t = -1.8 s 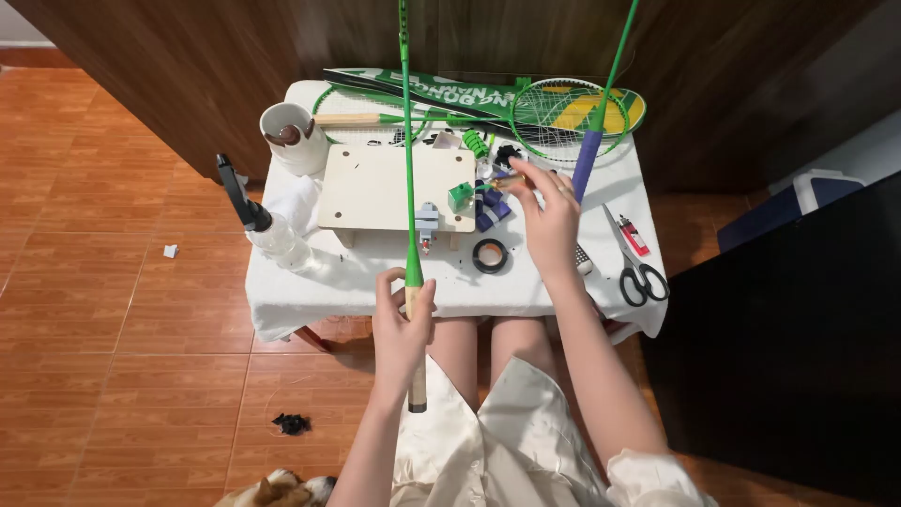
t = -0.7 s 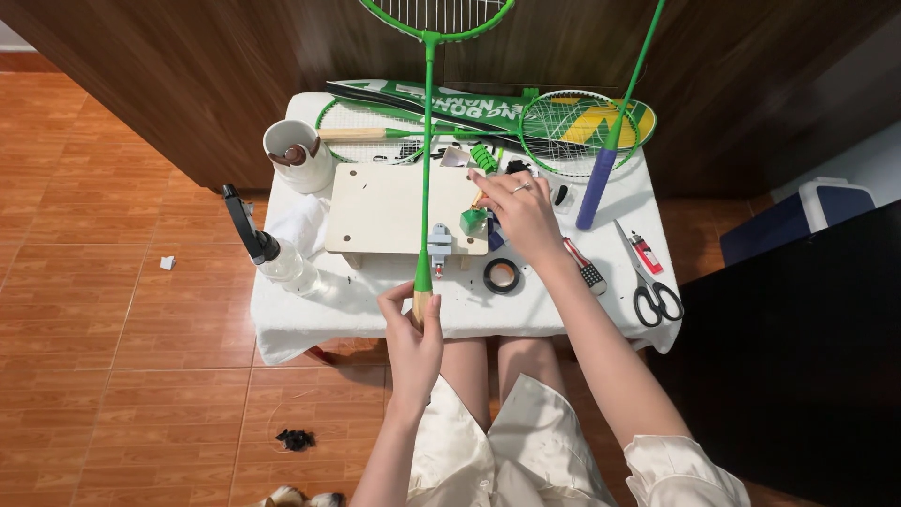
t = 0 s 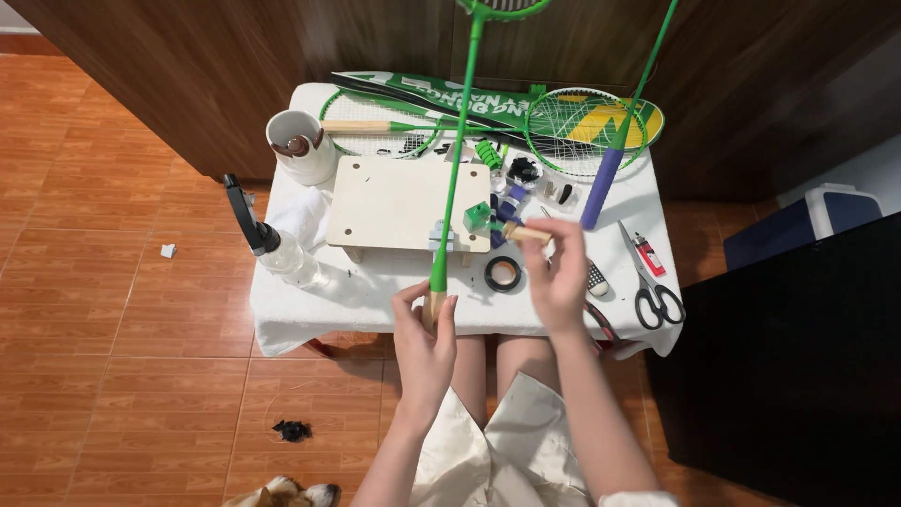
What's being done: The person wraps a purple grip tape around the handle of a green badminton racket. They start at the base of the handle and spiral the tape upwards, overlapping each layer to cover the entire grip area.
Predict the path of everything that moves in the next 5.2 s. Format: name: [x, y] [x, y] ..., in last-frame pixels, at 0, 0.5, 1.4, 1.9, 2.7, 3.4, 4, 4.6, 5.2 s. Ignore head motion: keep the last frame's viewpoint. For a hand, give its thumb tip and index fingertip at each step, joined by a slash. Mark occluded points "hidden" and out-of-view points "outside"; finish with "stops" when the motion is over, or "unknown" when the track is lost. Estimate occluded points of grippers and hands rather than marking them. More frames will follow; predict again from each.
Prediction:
green badminton racket with bare wooden handle: [467, 92] [508, 97] [511, 100] [513, 103] [518, 100] [555, 105] [521, 165] [474, 237] [479, 237]
gold polish cap with brush: [525, 234] [507, 272] [514, 279] [516, 280] [617, 299] [643, 303] [660, 317] [700, 326] [716, 330]
left hand: [451, 301]/[427, 284] [471, 310]/[446, 290] [477, 316]/[451, 296] [476, 320]/[451, 302] [454, 315]/[490, 312] [486, 329]/[504, 322] [469, 350]/[451, 326] [450, 417]/[442, 392] [435, 413]/[468, 406]
right hand: [527, 239]/[535, 226] [507, 278]/[517, 264] [515, 288]/[523, 273] [516, 288]/[526, 273] [614, 308]/[628, 296] [642, 310]/[653, 299] [660, 327]/[673, 316] [703, 336]/[709, 323] [723, 341]/[728, 324]

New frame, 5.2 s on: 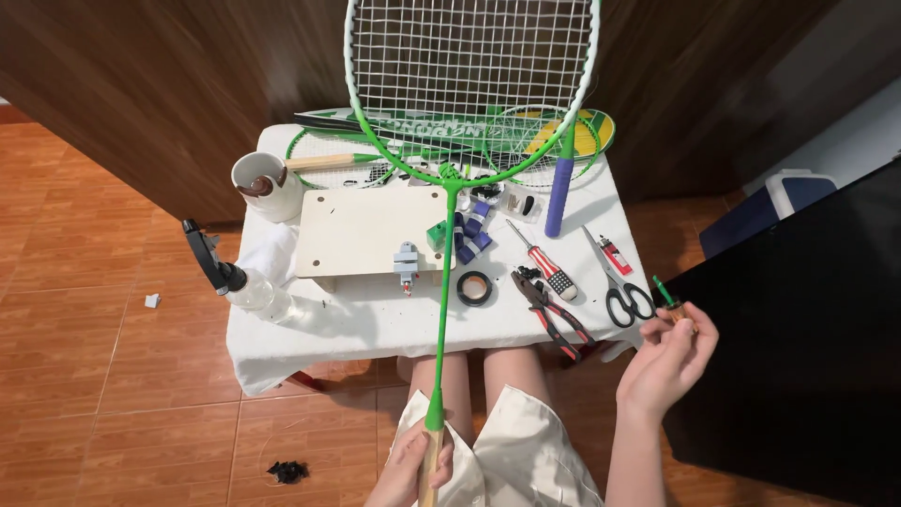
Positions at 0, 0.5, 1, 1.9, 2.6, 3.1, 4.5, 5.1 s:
green badminton racket with bare wooden handle: [448, 251] [466, 249] [476, 254] [496, 261] [493, 262] [490, 262] stops
gold polish cap with brush: [679, 314] [688, 267] [715, 208] [565, 216] [571, 213] [558, 209] [574, 210] [595, 218]
left hand: [420, 429]/[454, 419] [424, 432]/[456, 424] [430, 438]/[456, 428] [443, 443]/[465, 420] [439, 445]/[465, 423] [439, 446]/[462, 426] [439, 449]/[462, 424] [433, 451]/[460, 426]
right hand: [686, 324]/[689, 308] [693, 286]/[699, 266] [725, 222]/[735, 200] [565, 219]/[580, 203] [567, 218]/[581, 203] [574, 199]/[584, 204] [592, 188]/[601, 209] [619, 194]/[620, 213]

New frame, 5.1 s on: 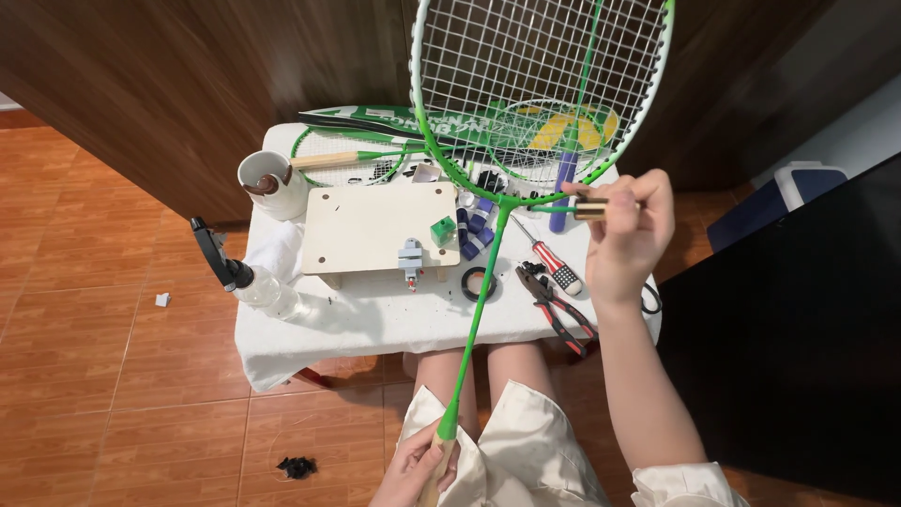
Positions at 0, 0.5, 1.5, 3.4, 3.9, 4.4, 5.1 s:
green badminton racket with bare wooden handle: [491, 263] [478, 254] [421, 279] hidden hidden [429, 417] [422, 427]
gold polish cap with brush: [594, 210] [645, 274] [738, 384] [779, 415] outside [714, 188] [611, 203]
left hand: [435, 445]/[462, 421] [432, 436]/[463, 423] [423, 428]/[421, 399] unknown
right hand: [618, 185]/[619, 205] [689, 264]/[668, 276] [776, 380]/[744, 398] [816, 414]/[779, 435] outside [766, 186]/[738, 215] [642, 186]/[637, 214]

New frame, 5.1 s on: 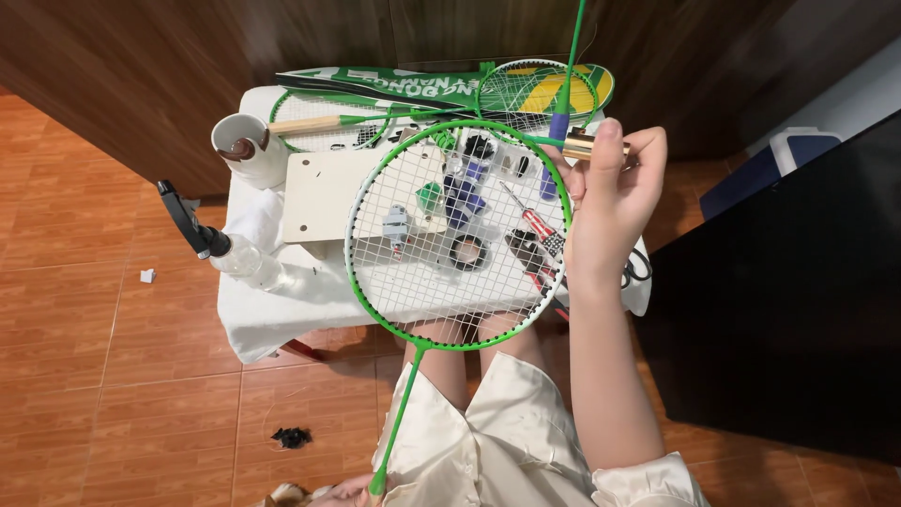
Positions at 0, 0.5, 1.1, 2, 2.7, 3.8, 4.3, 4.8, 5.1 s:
green badminton racket with bare wooden handle: [408, 390] [408, 390] [409, 389] [409, 387] [376, 267] [474, 220] [480, 212] [473, 208] [446, 194]
gold polish cap with brush: [584, 148] [583, 150] [592, 154] [593, 155] [697, 289] [746, 355] [755, 367] [744, 366] [688, 328]
left hand: [366, 497]/[385, 487] [367, 490]/[394, 484] [368, 494]/[394, 484] [367, 494]/[392, 482] [370, 420]/[398, 411] [411, 381]/[391, 354] [412, 383]/[396, 359] [414, 379]/[393, 354] [407, 375]/[386, 347]
right hand: [614, 127]/[611, 160] [605, 132]/[611, 163] [619, 136]/[619, 163] [618, 137]/[617, 163] [724, 287]/[701, 297] [776, 356]/[744, 362] [786, 370]/[755, 376] [773, 368]/[744, 375] [718, 332]/[698, 338]

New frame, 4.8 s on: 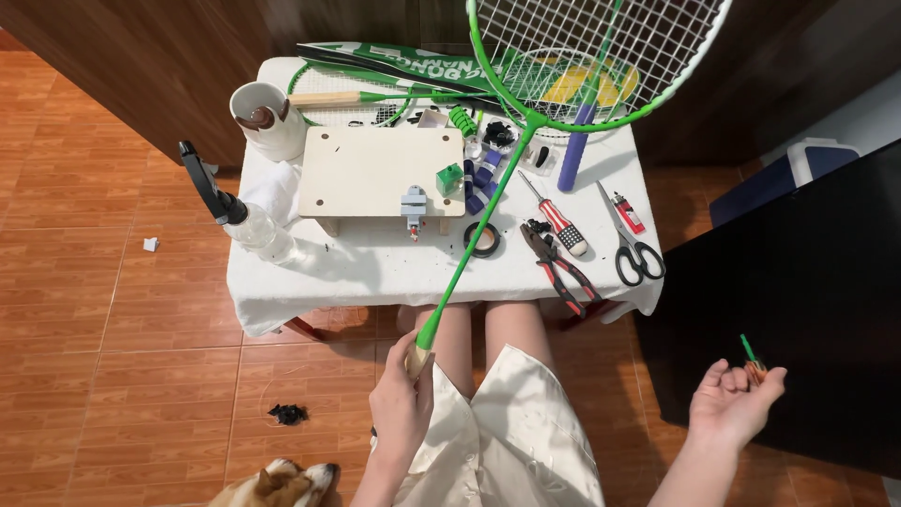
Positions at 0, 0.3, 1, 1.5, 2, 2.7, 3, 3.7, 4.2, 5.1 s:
green badminton racket with bare wooden handle: [498, 193] [472, 177] [335, 181] [354, 183] [361, 182] [384, 76] [401, 34] outside [435, 15] [451, 18]
gold polish cap with brush: [756, 369] [704, 328] [461, 151] [457, 152] [455, 151] [456, 166] [455, 177] [471, 192] [460, 205] [473, 212]
small green nail polish bottle: [449, 179] [449, 179] [449, 179] [449, 179] [449, 179] [453, 185] [453, 194] [460, 212] [457, 223] [466, 231]
left hand: [428, 360]/[410, 334] [422, 355]/[402, 326] [367, 383]/[334, 361] [375, 381]/[344, 359] [378, 378]/[348, 353] [421, 258]/[397, 237] [432, 229]/[406, 203] [461, 221]/[425, 195] [458, 227]/[422, 198] [466, 235]/[433, 208]
right hand: [786, 372]/[756, 378] [735, 334]/[713, 339] [457, 150]/[455, 113] [453, 156]/[452, 121] [448, 158]/[447, 124] [454, 195]/[456, 160] [456, 200]/[459, 173] [487, 208]/[477, 163] [469, 209]/[454, 166] [468, 211]/[466, 156]

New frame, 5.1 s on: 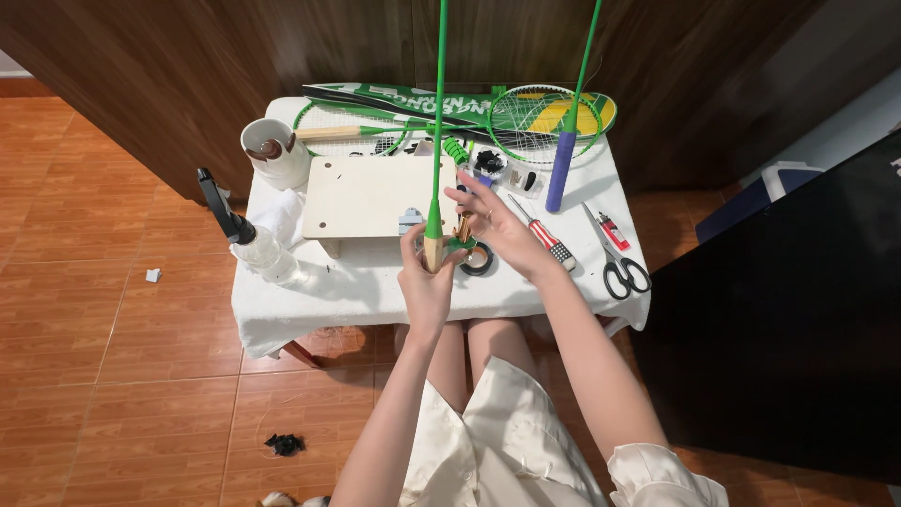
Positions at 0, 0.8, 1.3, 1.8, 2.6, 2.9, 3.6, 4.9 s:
green badminton racket with bare wooden handle: [442, 59] [451, 67] [476, 59] [483, 66] [432, 63] [441, 44] [633, 4] [641, 7]
gold polish cap with brush: [465, 227] [470, 230] [485, 226] [498, 240] [603, 236] stops
small green nail polish bottle: [459, 246] [465, 248] [478, 243] [483, 249] [588, 246] stops
left hand: [459, 250]/[428, 226] [466, 250]/[433, 226] [476, 247]/[448, 221] [475, 260]/[450, 228] [442, 250]/[424, 227] [463, 246]/[439, 218] [571, 235]/[533, 173] [442, 408]/[437, 376]
right hand: [460, 226]/[458, 177] [476, 223]/[475, 188] [489, 217]/[482, 190] [493, 233]/[491, 223] [589, 232]/[600, 223] [588, 224]/[612, 201] [573, 174]/[570, 171] [609, 144]/[609, 140]

